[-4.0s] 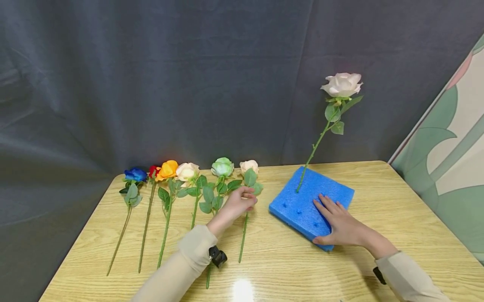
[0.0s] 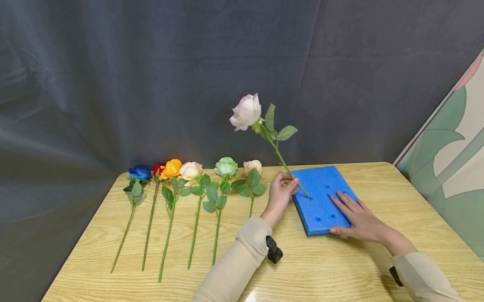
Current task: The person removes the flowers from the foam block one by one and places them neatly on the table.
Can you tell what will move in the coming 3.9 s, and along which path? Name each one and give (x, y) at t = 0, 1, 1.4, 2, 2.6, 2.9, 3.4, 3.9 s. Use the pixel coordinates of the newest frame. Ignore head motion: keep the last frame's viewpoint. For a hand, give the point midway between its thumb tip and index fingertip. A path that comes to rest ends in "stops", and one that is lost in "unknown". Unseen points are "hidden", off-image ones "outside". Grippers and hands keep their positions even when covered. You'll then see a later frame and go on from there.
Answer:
pale pink rose: (273, 144) (273, 151) (280, 165) (282, 186) (277, 199) (275, 204) stops
left hand: (302, 179) (295, 191) (297, 205) (295, 222) (289, 229) (288, 231) (286, 230) (284, 229)

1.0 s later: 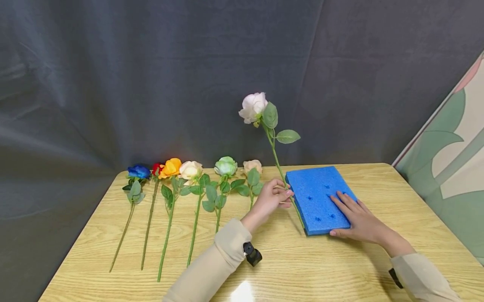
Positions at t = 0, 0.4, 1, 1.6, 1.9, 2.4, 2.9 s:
pale pink rose: (274, 151) (281, 165) (283, 186) (277, 199) (275, 203) stops
left hand: (295, 191) (297, 205) (295, 222) (289, 229) (288, 231) (285, 230) (283, 229)

